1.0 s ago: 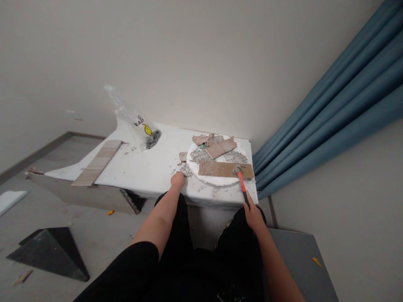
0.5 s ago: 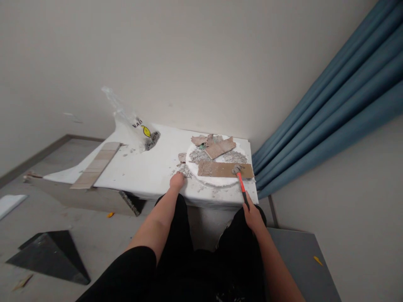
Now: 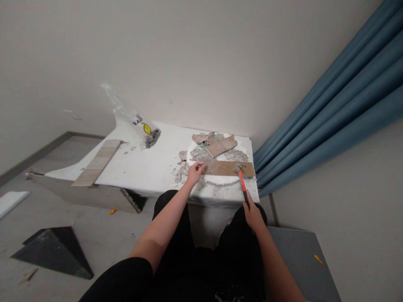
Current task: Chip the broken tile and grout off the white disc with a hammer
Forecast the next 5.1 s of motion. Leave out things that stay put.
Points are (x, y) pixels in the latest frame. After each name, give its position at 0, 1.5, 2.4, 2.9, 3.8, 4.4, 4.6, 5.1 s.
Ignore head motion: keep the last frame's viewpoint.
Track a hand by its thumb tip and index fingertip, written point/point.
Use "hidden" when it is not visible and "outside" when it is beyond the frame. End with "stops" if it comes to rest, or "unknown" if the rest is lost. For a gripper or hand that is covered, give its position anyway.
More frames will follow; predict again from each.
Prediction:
hammer with orange and black handle: (243, 184) (226, 177) (232, 179) (225, 176) (225, 179) (223, 180) (226, 179) (223, 182)
left hand: (204, 166)/(204, 166) (212, 170)/(211, 171) (212, 171)/(212, 171) (213, 171)/(212, 172) (213, 172)/(211, 173) (213, 172)/(211, 173) (213, 172)/(211, 173) (197, 169)/(198, 167)
right hand: (245, 203)/(247, 191) (232, 195)/(231, 183) (237, 194)/(236, 183) (230, 195)/(229, 182) (230, 198)/(230, 184) (230, 198)/(229, 185) (230, 197)/(230, 185) (228, 199)/(228, 187)

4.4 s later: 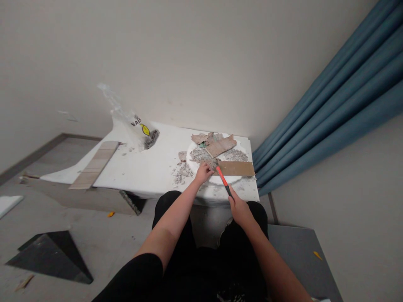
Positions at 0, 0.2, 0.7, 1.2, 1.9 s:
hammer with orange and black handle: (224, 180) (226, 178) (223, 182) (230, 179) (233, 180)
left hand: (213, 172)/(211, 173) (213, 172)/(212, 173) (197, 169)/(198, 167) (186, 178)/(187, 176) (188, 178)/(189, 178)
right hand: (231, 197)/(230, 185) (231, 196)/(231, 184) (229, 199)/(229, 187) (236, 197)/(236, 186) (239, 198)/(239, 187)

